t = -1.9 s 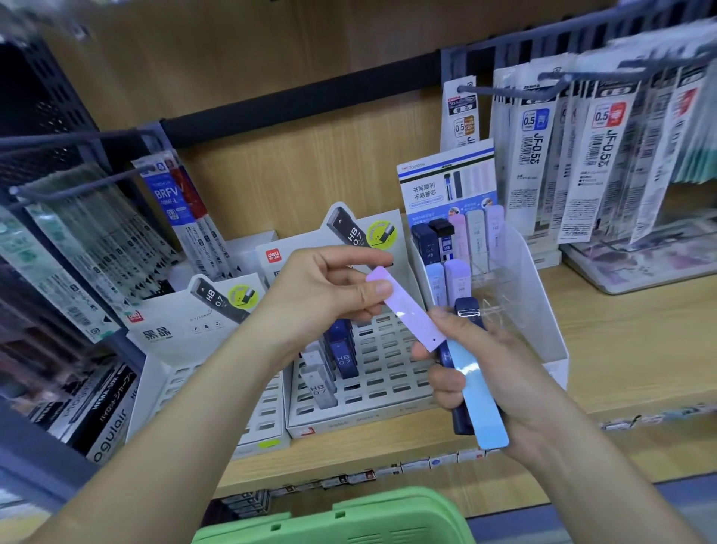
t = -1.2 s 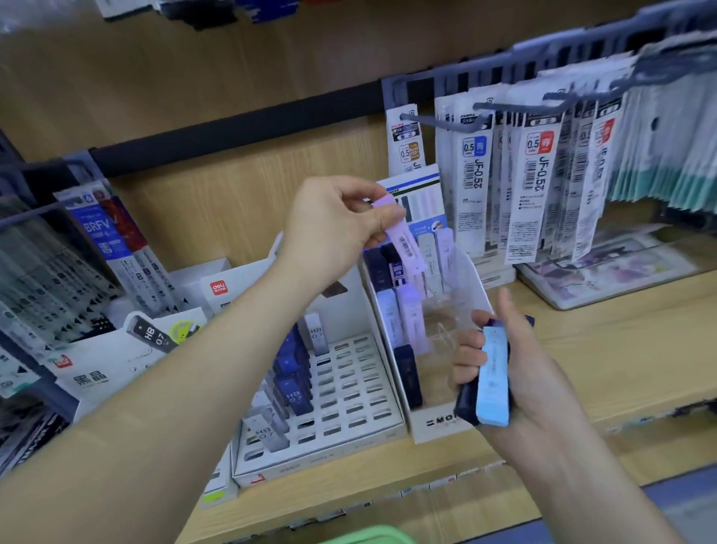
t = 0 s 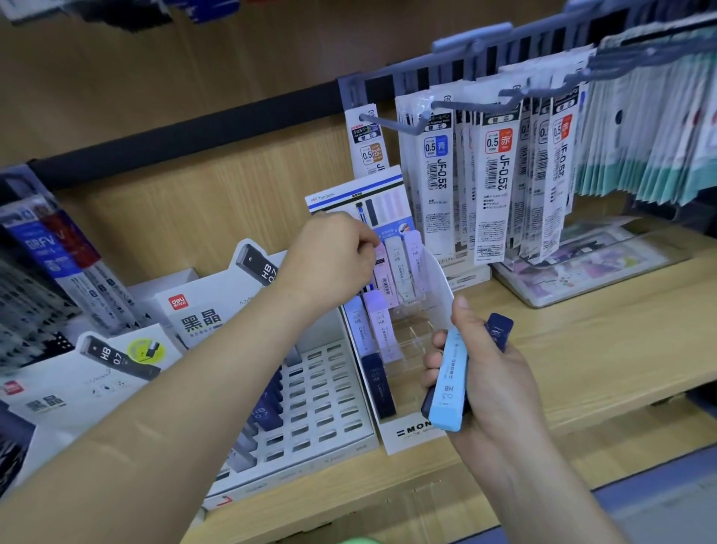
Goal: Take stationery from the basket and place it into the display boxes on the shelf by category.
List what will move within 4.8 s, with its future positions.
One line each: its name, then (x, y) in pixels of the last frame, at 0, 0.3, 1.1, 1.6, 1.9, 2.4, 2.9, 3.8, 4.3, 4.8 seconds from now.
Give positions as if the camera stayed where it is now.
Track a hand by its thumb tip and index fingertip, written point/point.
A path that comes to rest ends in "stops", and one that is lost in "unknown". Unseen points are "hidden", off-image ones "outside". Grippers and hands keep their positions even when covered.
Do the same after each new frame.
pink lead case: (383, 275) (385, 277) (383, 260) (388, 278) (381, 271) stops
light blue lead case: (450, 379) (448, 384) (457, 379) (459, 371) (460, 358) (406, 353) (369, 324) (358, 322) (360, 329) (359, 329)
blue HB 0.7 lead case: hidden hidden hidden hidden hidden hidden hidden (434, 344) (431, 359) (427, 376)
left hand: (362, 237)/(376, 245) (397, 241)/(371, 261) (374, 240)/(385, 238) (377, 245)/(400, 250) (441, 296)/(441, 305) (412, 386)/(412, 354) (349, 320)/(353, 289) (360, 296)/(365, 272) (353, 298)/(354, 288) (355, 310)/(353, 294)
right hand: (453, 292)/(446, 324) (441, 299)/(442, 322) (445, 300)/(446, 323) (468, 287)/(454, 313) (469, 283)/(442, 306) (439, 290)/(442, 306) (400, 323)/(399, 324) (424, 312)/(423, 312) (446, 296)/(424, 319) (438, 309)/(422, 335)

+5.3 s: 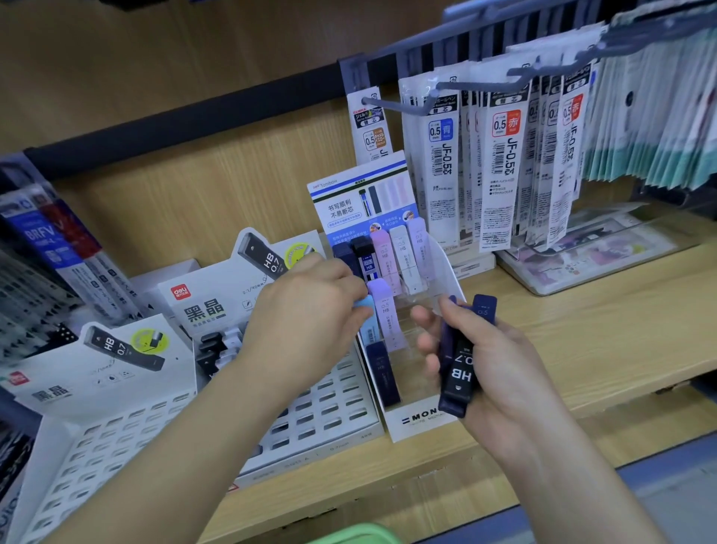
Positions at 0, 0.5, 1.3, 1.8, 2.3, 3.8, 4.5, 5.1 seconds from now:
light blue lead case: (369, 321) (388, 248) (405, 306) stops
blue HB 0.7 lead case: (448, 342) (484, 317) (468, 318) (444, 328) (392, 345) (174, 380) stops
black HB 0.7 lead case: (459, 370) (490, 364) (492, 365) (477, 375) (458, 407) (208, 511) (202, 501) (165, 518)
navy MONO lead case: hidden hidden (511, 313) (494, 318) (441, 326) (225, 478) (222, 478) (240, 436)
blue HB 0.7 lead case: hidden hidden hidden hidden hidden outside outside (259, 516)
left hand: (365, 315)/(355, 306) (375, 215)/(377, 202) (398, 273)/(397, 258) (386, 296)/(384, 280) (370, 324)/(370, 303) (159, 375)/(166, 360) (193, 392)/(196, 440) outside/(190, 478)
right hand: (430, 301)/(427, 302) (473, 281)/(469, 291) (458, 283)/(444, 294) (438, 305)/(430, 298) (395, 313)/(385, 330) (191, 492)/(185, 497) (181, 482)/(179, 487) (204, 431)/(199, 436)

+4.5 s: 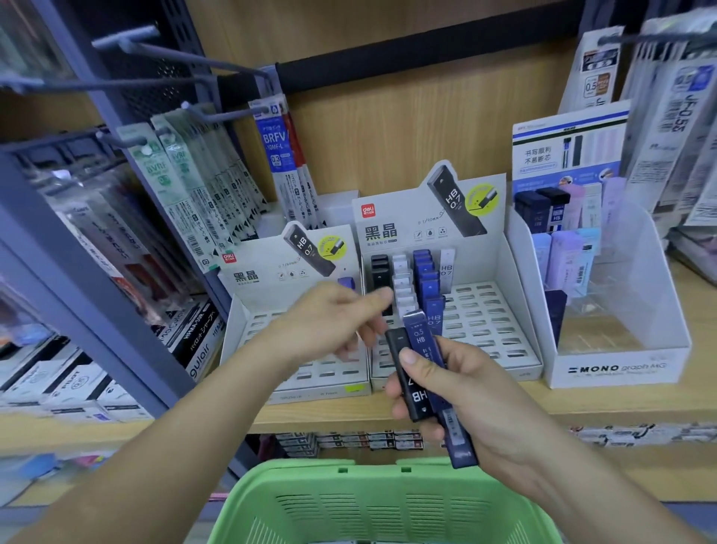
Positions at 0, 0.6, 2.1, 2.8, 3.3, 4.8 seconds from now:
black HB 0.7 lead case: (410, 375) (396, 373) (326, 292) hidden hidden (331, 293)
navy MONO lead case: (428, 361) (460, 328) (405, 348) (399, 332) (358, 336) (554, 278)
blue HB 0.7 lead case: (455, 430) (471, 398) (426, 414) (428, 404) (423, 391) (503, 354)
left hand: (393, 291)/(383, 333) (396, 406)/(419, 349) (318, 282)/(324, 275) (365, 342)/(374, 317) (341, 319)/(366, 316) (481, 375)/(469, 344)
right hand: (395, 354)/(387, 360) (425, 318)/(418, 321) (390, 338)/(375, 336) (386, 331)/(389, 351) (389, 333)/(369, 338) (521, 277)/(520, 302)

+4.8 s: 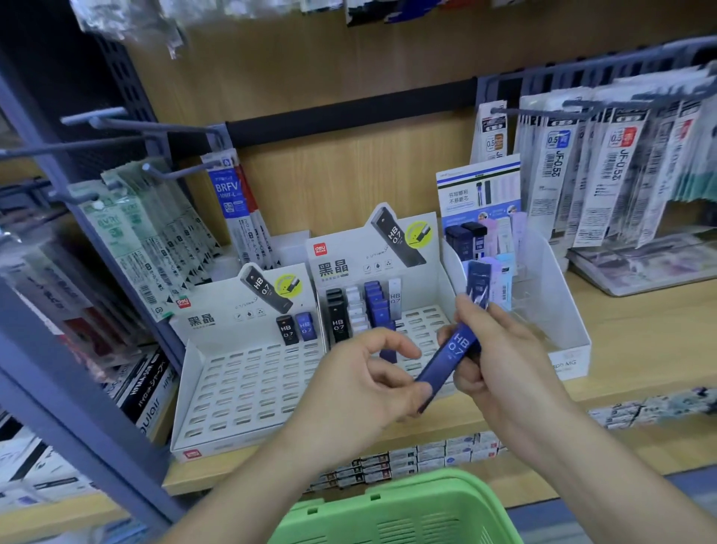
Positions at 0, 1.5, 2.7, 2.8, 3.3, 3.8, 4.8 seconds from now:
navy MONO lead case: (478, 297) (480, 300) (443, 311) (446, 308) (441, 332) (496, 321) (484, 328)
blue HB 0.7 lead case: (445, 366) (386, 341) (387, 347) (388, 346) (390, 357) stops
left hand: (430, 388)/(417, 362) (394, 330)/(393, 317) (401, 316)/(393, 309) (397, 316)/(396, 311) (437, 315)/(448, 310) (493, 305)/(496, 294) (434, 423)/(429, 427)
right hand: (453, 299)/(455, 320) (477, 295)/(461, 312) (440, 314)/(436, 306) (444, 312)/(444, 304) (449, 353)/(439, 341) (567, 317)/(575, 288) (461, 406)/(457, 408)

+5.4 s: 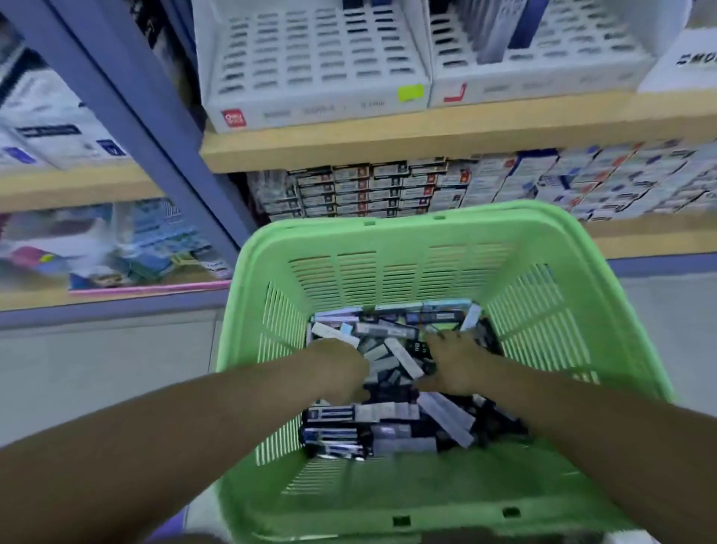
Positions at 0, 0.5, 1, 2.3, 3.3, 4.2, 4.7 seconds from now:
pale pink lead case: hidden hidden (388, 319) (415, 313) outside outside outside
black HB 0.5 lead case: hidden hidden hidden (516, 277) outside outside outside
bunch of pink and grey lead cases: hidden hidden (459, 354) (465, 290) outside outside outside
right hand: (415, 388)/(429, 337) (410, 400)/(425, 380) (446, 347)/(438, 349) (499, 235)/(471, 258) outside outside outside

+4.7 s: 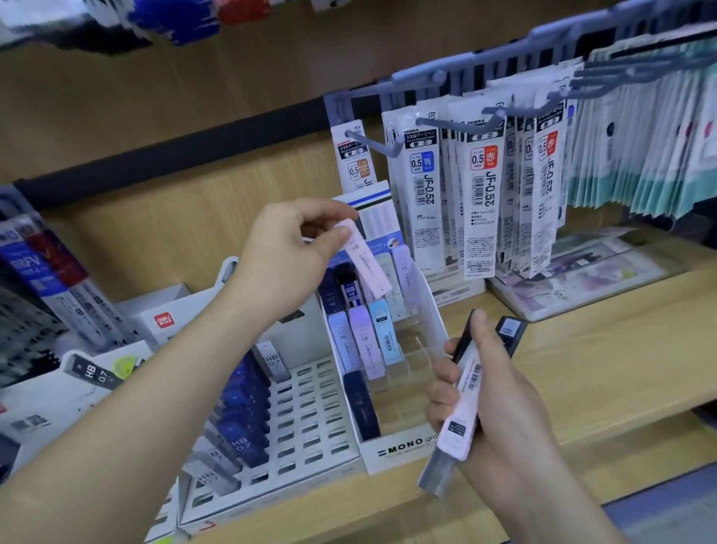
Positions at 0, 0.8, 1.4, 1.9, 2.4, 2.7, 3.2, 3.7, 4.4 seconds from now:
pale pink lead case: (363, 259) (406, 330) (404, 320) stops
black HB 0.5 lead case: (504, 342) (553, 390) hidden hidden (495, 365) (438, 349) (426, 379) (318, 362) (352, 411)
bunch of pink and grey lead cases: (459, 402) (470, 400) (524, 374) (587, 378) (583, 395) (538, 393) (481, 397) (477, 388) (453, 409)
left hand: (343, 226)/(358, 214) (408, 301)/(417, 293) (474, 367)/(491, 367) (522, 404)/(541, 401) (505, 367)/(511, 349) (432, 360)/(427, 326) (423, 388)/(421, 374) (319, 328)/(306, 307) (357, 381)/(363, 358)
right hand: (469, 306)/(444, 347) (434, 356)/(431, 351) (492, 309)/(503, 334) (569, 395)/(589, 411) (522, 337)/(529, 347) (482, 343)/(478, 343) (441, 332)/(447, 349) (446, 347)/(439, 339) (421, 342)/(415, 360)

